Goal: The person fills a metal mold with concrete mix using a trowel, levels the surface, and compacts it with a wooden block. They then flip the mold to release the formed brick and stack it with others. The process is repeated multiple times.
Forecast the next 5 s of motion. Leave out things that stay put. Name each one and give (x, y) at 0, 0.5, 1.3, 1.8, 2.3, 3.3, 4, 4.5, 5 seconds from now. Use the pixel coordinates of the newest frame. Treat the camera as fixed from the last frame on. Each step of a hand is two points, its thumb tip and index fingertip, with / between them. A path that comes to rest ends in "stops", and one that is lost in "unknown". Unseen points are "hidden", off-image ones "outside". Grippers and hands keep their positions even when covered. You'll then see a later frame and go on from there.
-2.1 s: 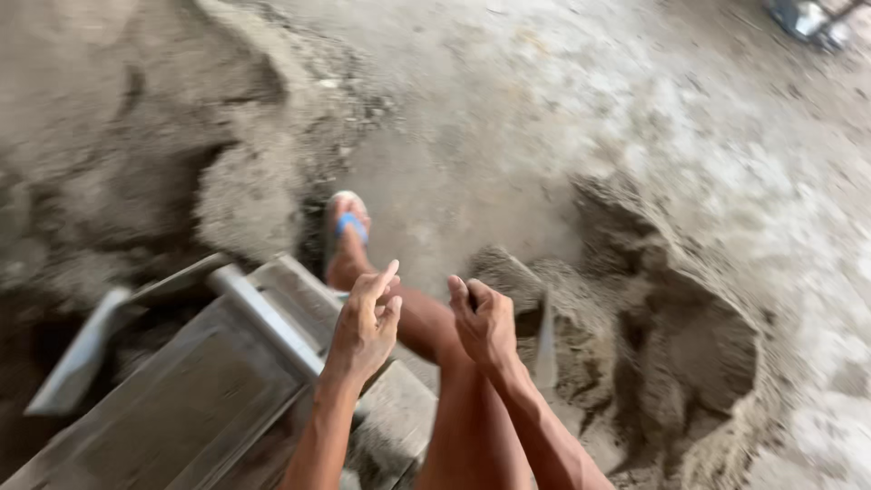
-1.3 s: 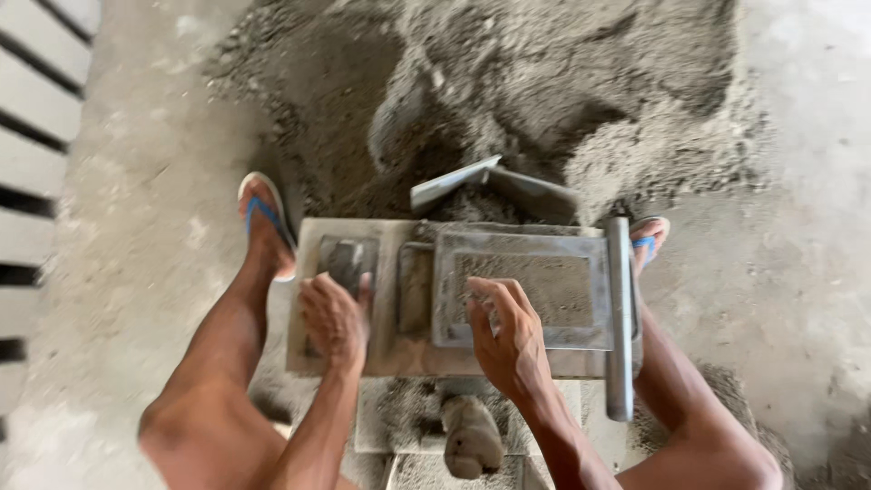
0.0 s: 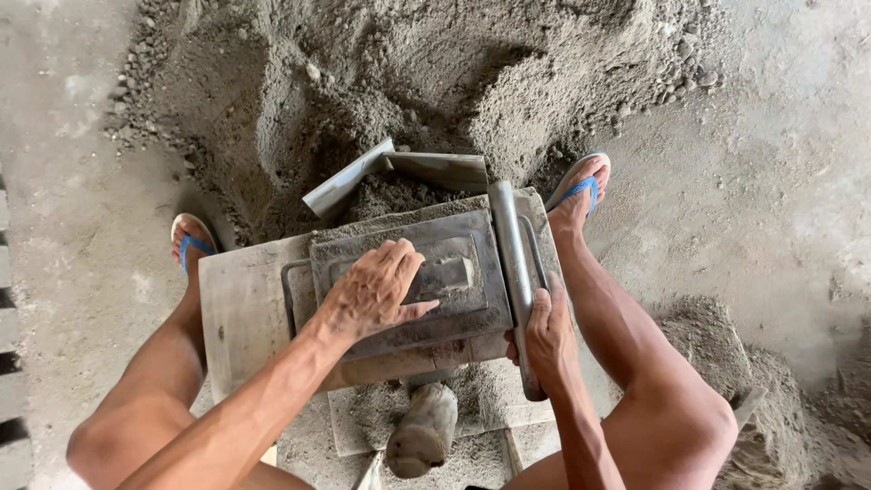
metal brick mold with side handles: (410, 283) (410, 283) (410, 283) (410, 283) (410, 283) (410, 283) (410, 283) (410, 283) (410, 306)
press lid with block handle: (419, 279) (404, 278) (380, 291) (393, 279) (394, 288) (406, 285) (416, 291) stops
steel pipe: (520, 289) (510, 297) (412, 348) (433, 345) (412, 323) (421, 346) (568, 287) (528, 292) (525, 290)
left hand: (436, 313)/(416, 273) (441, 312)/(428, 251) (375, 357)/(344, 275) (381, 350)/(348, 273) (376, 355)/(344, 274) (378, 352)/(347, 278) (275, 262)/(296, 275) (231, 186)/(279, 205) (282, 285)/(297, 303)
right hand: (548, 313)/(556, 291) (489, 275)/(509, 269) (374, 311)/(387, 352) (398, 322)/(418, 348) (382, 320)/(407, 344) (388, 333)/(412, 364) (587, 298)/(582, 289) (525, 320)/(559, 323) (508, 243)/(507, 237)

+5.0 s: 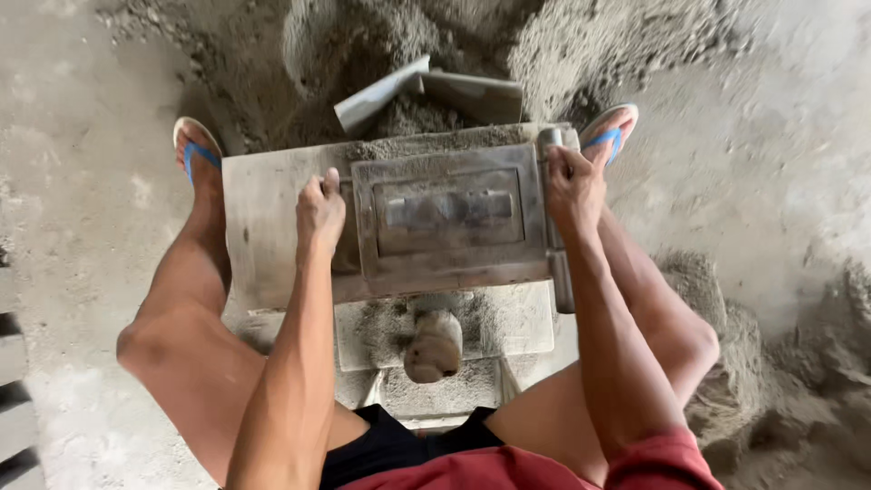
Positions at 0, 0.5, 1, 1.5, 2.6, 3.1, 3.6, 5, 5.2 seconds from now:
metal brick mold with side handles: (449, 218) (441, 145) (451, 376) (440, 332) (428, 326) stops
press lid with block handle: (449, 211) (442, 147) (450, 387) (451, 420) (470, 380) (298, 232) (271, 226) hidden hidden
left hand: (330, 180)/(338, 203) (334, 90)/(333, 118) (341, 321)/(346, 348) (354, 324)/(366, 337) (481, 430)/(467, 385) (319, 248)/(280, 242) (285, 234)/(247, 235) unknown
right hand: (554, 162)/(551, 158) (552, 90)/(540, 112) (572, 342)/(564, 367) (527, 309)/(515, 322) (523, 427)/(525, 385) (320, 228)/(293, 185) (340, 206)/(328, 175) unknown

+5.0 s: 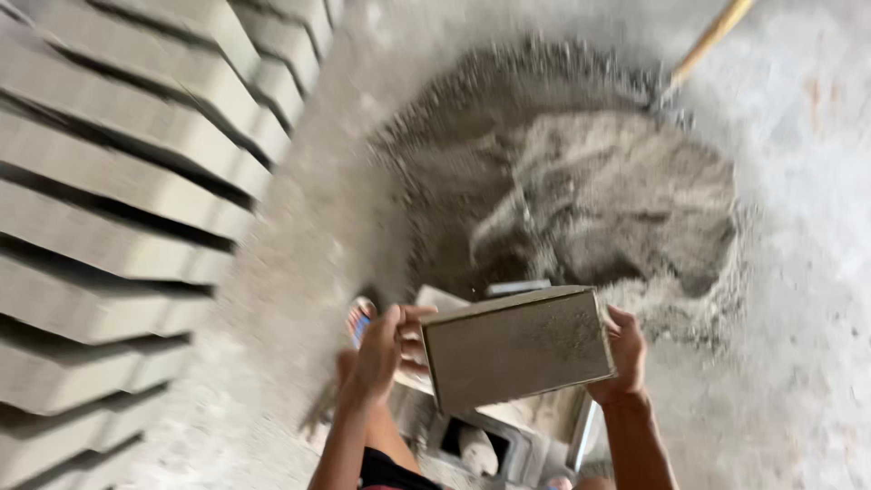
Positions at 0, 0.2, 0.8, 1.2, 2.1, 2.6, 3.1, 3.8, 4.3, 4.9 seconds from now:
concrete brick: (517, 348) (456, 260) outside outside (232, 21) (276, 51) (297, 54) outside hidden hidden
black rectangular base plate: hidden hidden hidden hidden (288, 75) (333, 81) (353, 81) outside (121, 145) outside
left hand: (397, 316)/(437, 320) (286, 266)/(347, 290) outside outside (223, 43)/(235, 62) (241, 71)/(248, 80) (275, 83)/(276, 92) outside (210, 203)/(209, 209) (416, 372)/(431, 379)
right hand: (612, 312)/(570, 316) (573, 222)/(511, 209) outside outside (222, 6)/(221, 16) (305, 47)/(308, 49) (327, 83)/(314, 85) outside outside outside

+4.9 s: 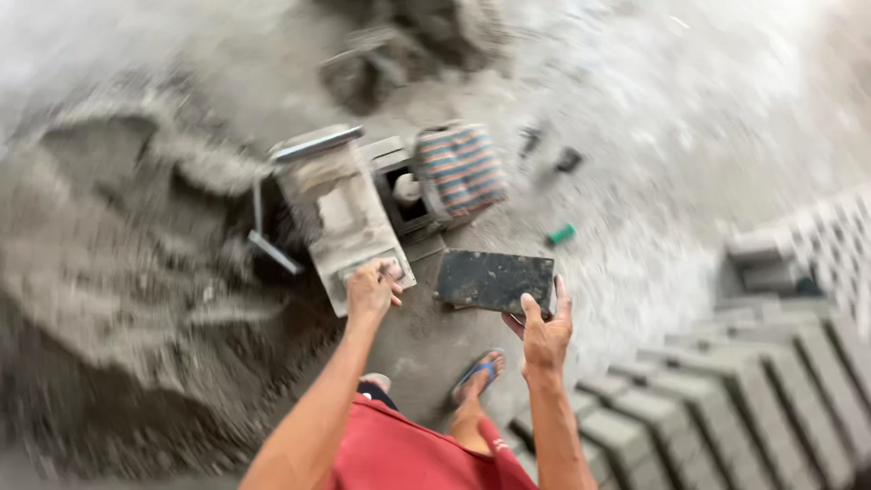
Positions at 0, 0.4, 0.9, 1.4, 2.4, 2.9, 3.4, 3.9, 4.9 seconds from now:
black rectangular base plate: (494, 282) (434, 229) (363, 168) (318, 122) (312, 200) (349, 205) (347, 199) (347, 199) (336, 199)
stool with striped seat: (460, 170) (460, 170) (460, 170) (460, 170) (460, 170) (460, 170) (474, 182) (460, 179) hidden
left hand: (396, 288)/(393, 275) (366, 307)/(356, 296) (298, 232)/(288, 227) (298, 140)/(311, 150) (308, 194)/(299, 219) (338, 202)/(330, 227) (415, 246)/(426, 251) (379, 247)/(385, 247) (354, 189)/(348, 189)
right hand: (529, 313)/(564, 295) (478, 224)/(489, 194) (372, 130)/(378, 99) (304, 57)/(290, 40) (300, 166)/(284, 161) (331, 168)/(315, 169) (432, 147)/(420, 146) (430, 140)/(420, 143) (343, 170)/(352, 171)

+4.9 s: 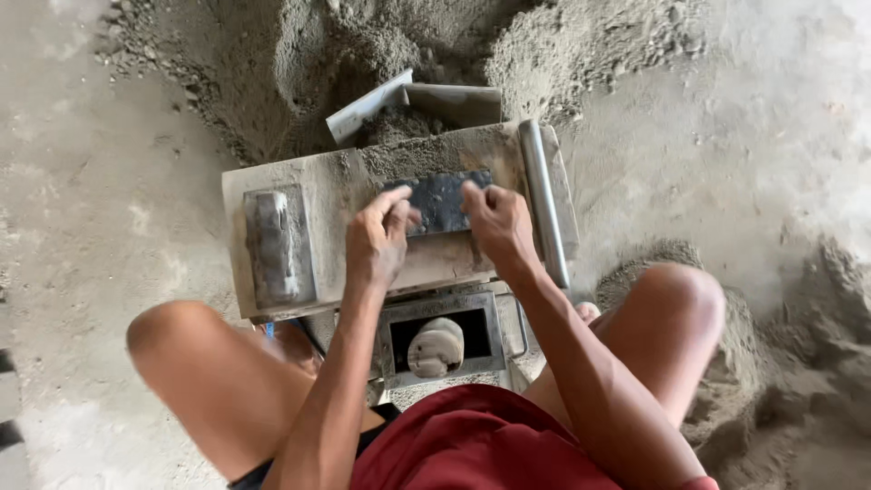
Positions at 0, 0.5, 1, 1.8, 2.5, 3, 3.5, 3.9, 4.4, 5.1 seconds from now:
metal brick mold with side handles: (440, 338) (440, 338) (440, 338) (439, 229) (439, 195) stops
flat metal scraper: (369, 106) (369, 106) (369, 106) (369, 106) (382, 97) outside outside (330, 36) (333, 91) (350, 46)
flat metal scraper: (453, 103) (453, 103) (453, 103) (453, 103) (460, 102) outside outside (399, 6) (442, 59) (479, 62)
left hand: (407, 216)/(414, 205) (392, 316)/(408, 292) (365, 335)/(351, 345) (311, 221)/(333, 238) (363, 82)/(353, 71) outside outside (325, 37)/(329, 40) (329, 68)/(327, 83) (346, 48)/(349, 62)
right hand: (471, 202)/(469, 224) (481, 283)/(483, 306) (522, 319)/(525, 311) (563, 191)/(547, 213) (488, 75)/(485, 64) outside outside outside (431, 33)/(441, 60) (487, 62)/(476, 70)

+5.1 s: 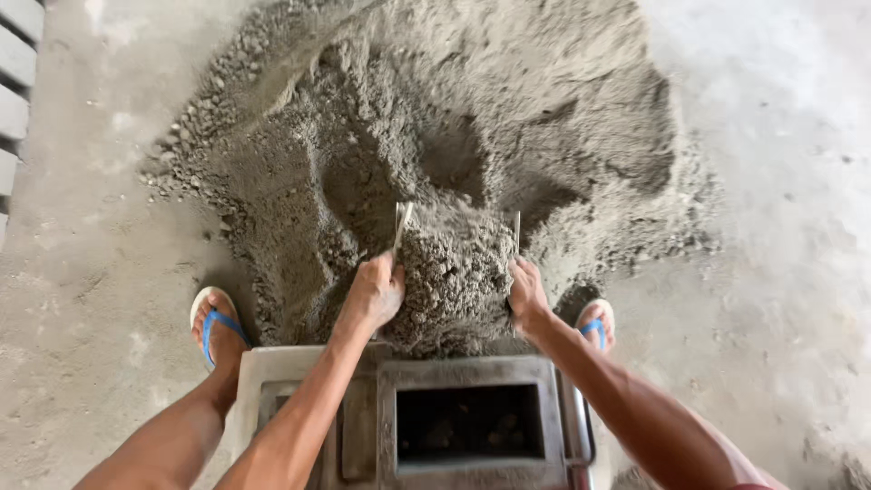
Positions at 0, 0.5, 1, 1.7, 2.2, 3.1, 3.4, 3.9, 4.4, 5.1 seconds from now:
flat metal scraper: (399, 242) (430, 350) (476, 389) (400, 258) (394, 253) (403, 356) (429, 421) (453, 439) (462, 435) (428, 424)
flat metal scraper: (516, 245) (586, 345) (513, 452) (470, 294) (453, 296) (447, 387) (472, 467) outside (525, 485) outside
left hand: (401, 278)/(400, 289) (419, 372)/(421, 350) (446, 385)/(438, 377) (391, 284)/(387, 278) (383, 275)/(381, 277) (394, 405)/(383, 376) (405, 467)/(400, 435) (418, 462)/(422, 432) (412, 446)/(434, 410) (411, 460)/(408, 427)
right hand: (531, 275)/(517, 275) (567, 359)/(560, 374) (550, 433)/(545, 442) (494, 305)/(487, 302) (472, 304)/(476, 308) (484, 381)/(478, 388) (515, 454)/(482, 445) outside/(573, 486) (560, 479)/(546, 467) outside/(573, 485)

